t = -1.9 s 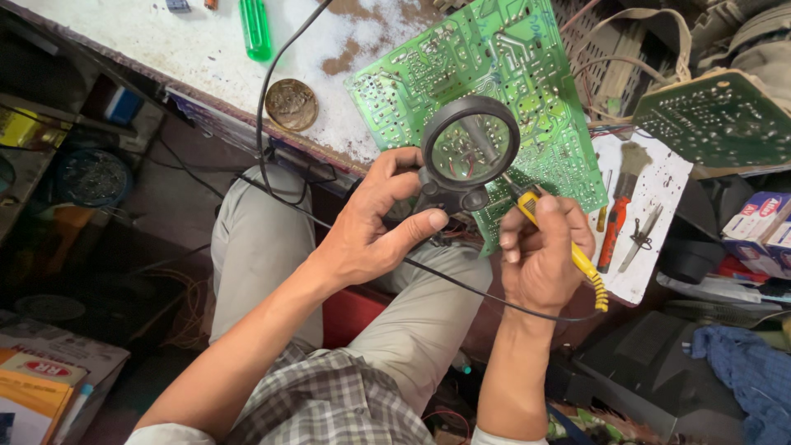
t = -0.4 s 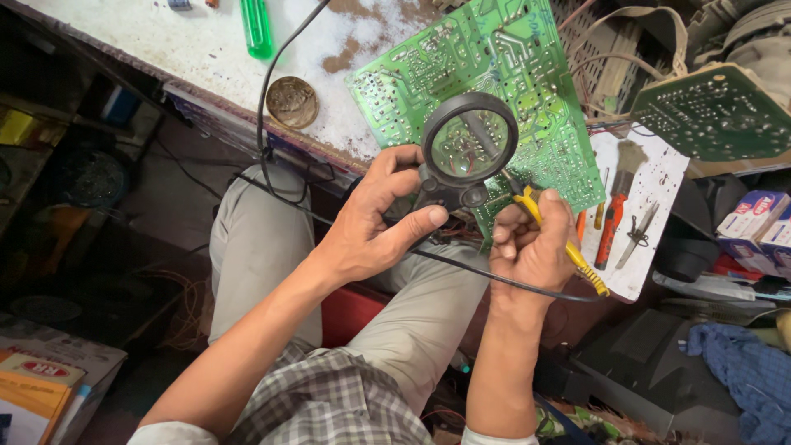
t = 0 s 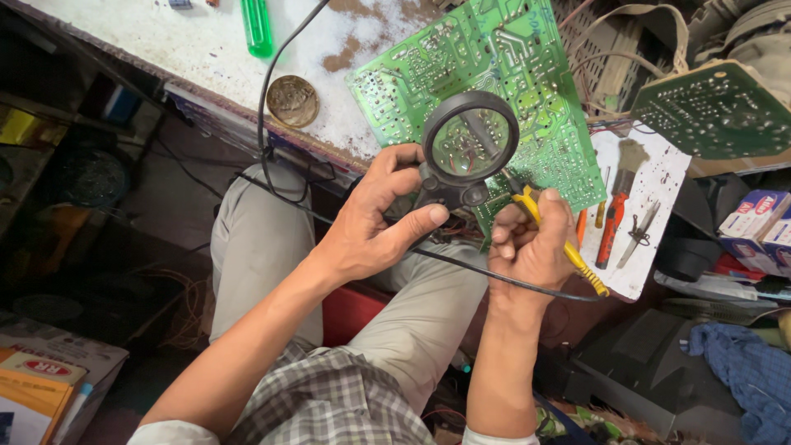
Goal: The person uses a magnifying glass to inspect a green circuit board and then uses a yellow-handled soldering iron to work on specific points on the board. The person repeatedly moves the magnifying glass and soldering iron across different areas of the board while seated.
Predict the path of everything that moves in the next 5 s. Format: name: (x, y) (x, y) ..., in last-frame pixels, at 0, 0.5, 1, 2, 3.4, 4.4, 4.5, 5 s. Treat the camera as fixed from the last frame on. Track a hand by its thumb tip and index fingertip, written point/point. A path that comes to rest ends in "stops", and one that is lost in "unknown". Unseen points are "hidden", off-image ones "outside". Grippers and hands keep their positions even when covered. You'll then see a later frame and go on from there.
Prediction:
yellow-handled soldering iron: (526, 199) (527, 199) (526, 201) (500, 207) (497, 207) (522, 203) stops
right hand: (556, 193)/(539, 197) (559, 193)/(538, 199) (555, 195)/(539, 205) (518, 208)/(514, 212) (515, 206)/(509, 218) (549, 200)/(536, 212) (547, 195)/(534, 212) (549, 194)/(536, 206)

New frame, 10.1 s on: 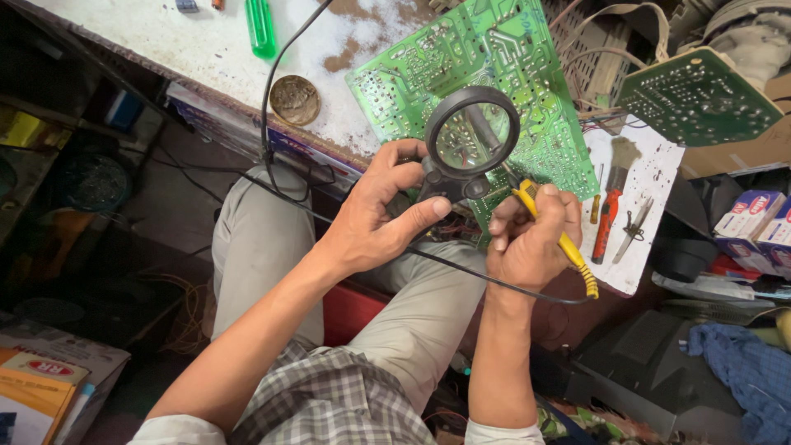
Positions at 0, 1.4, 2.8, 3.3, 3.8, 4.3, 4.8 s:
yellow-handled soldering iron: (525, 193) (523, 196) (534, 189) (527, 193) (516, 196) (506, 198) (540, 186)
right hand: (554, 187)/(542, 200) (552, 193)/(537, 203) (562, 182)/(547, 191) (556, 187)/(543, 200) (542, 193)/(527, 208) (526, 197)/(517, 211) (571, 181)/(559, 190)

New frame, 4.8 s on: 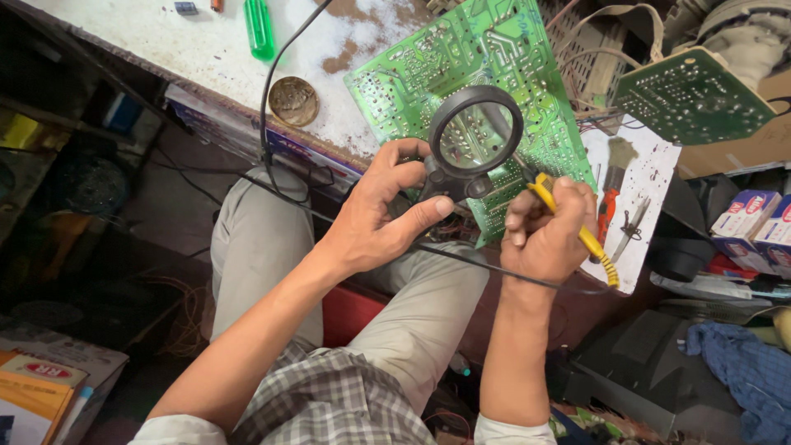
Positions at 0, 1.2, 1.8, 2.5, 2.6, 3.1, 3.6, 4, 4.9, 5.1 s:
black magnifying glass: (468, 150) (468, 148) (471, 150) (469, 153) (468, 154) (466, 160) (451, 208) (525, 289) (399, 244) (411, 253)
yellow-handled soldering iron: (540, 187) (543, 178) (562, 175) (553, 208) (554, 212) (614, 277) (627, 324) (638, 380) (569, 415) (580, 427)
left hand: (447, 209)/(431, 190) (446, 209)/(430, 190) (447, 210)/(433, 191) (447, 212)/(435, 190) (449, 211)/(433, 191) (448, 216)/(445, 187) (442, 255)/(450, 240) (504, 318)/(506, 305) (379, 268)/(383, 252) (381, 277)/(396, 272)
right hand: (570, 181)/(559, 190) (569, 173)/(560, 182) (589, 165)/(577, 177) (584, 206)/(568, 211) (585, 210)/(569, 215) (642, 290)/(611, 286) (641, 348)/(631, 335) (647, 400)/(640, 386) (579, 415)/(584, 414) (591, 434)/(591, 426)

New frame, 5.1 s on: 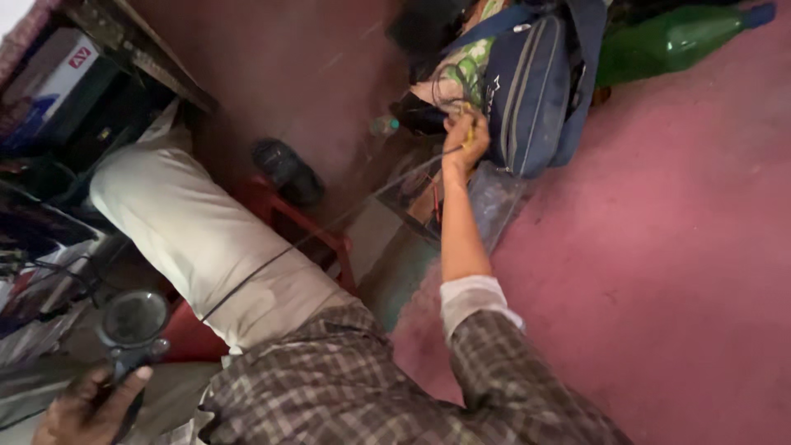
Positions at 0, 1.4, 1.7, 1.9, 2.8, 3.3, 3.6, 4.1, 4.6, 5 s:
black magnifying glass: (134, 337) (106, 390) (73, 417) outside outside outside outside outside outside outside
yellow-handled soldering iron: (467, 124) (479, 147) (392, 180) (348, 197) outside outside outside outside outside outside
left hand: (147, 385)/(152, 361) (112, 438)/(98, 438) outside/(74, 442) outside outside outside outside outside outside outside
right hand: (477, 115)/(474, 107) (489, 137)/(485, 134) (594, 132)/(575, 116) (462, 129)/(448, 111) outside outside outside outside outside outside

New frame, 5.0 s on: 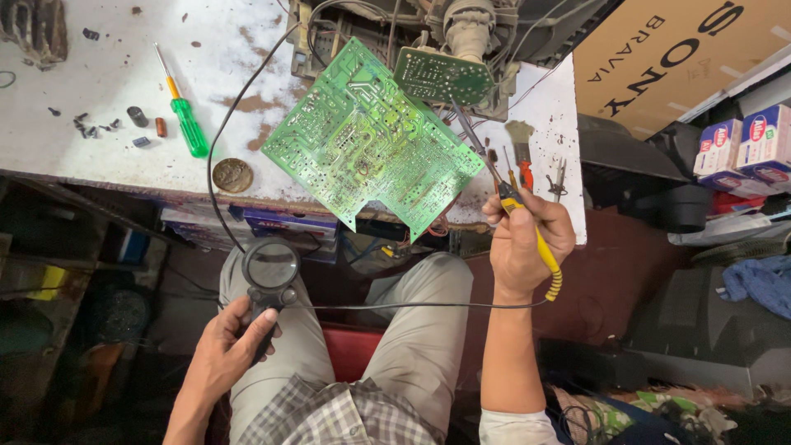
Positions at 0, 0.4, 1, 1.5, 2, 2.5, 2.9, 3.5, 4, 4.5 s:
black magnifying glass: (268, 283) (272, 285) (274, 286) (290, 243) (358, 171) (364, 175) stops
yellow-handled soldering iron: (510, 204) (517, 194) (517, 193) (520, 221) (465, 205) (445, 195) (439, 195) stops
left hand: (273, 313)/(274, 318) (277, 314)/(276, 319) (279, 314)/(273, 326) (298, 277)/(277, 290) (359, 218)/(345, 211) (362, 222)/(351, 216) (362, 223)/(354, 211) stops
right hand: (521, 213)/(526, 197) (536, 199)/(526, 195) (537, 195)/(522, 198) (540, 217)/(527, 222) (485, 197)/(478, 204) (462, 188)/(454, 196) (456, 188)/(449, 194) stops

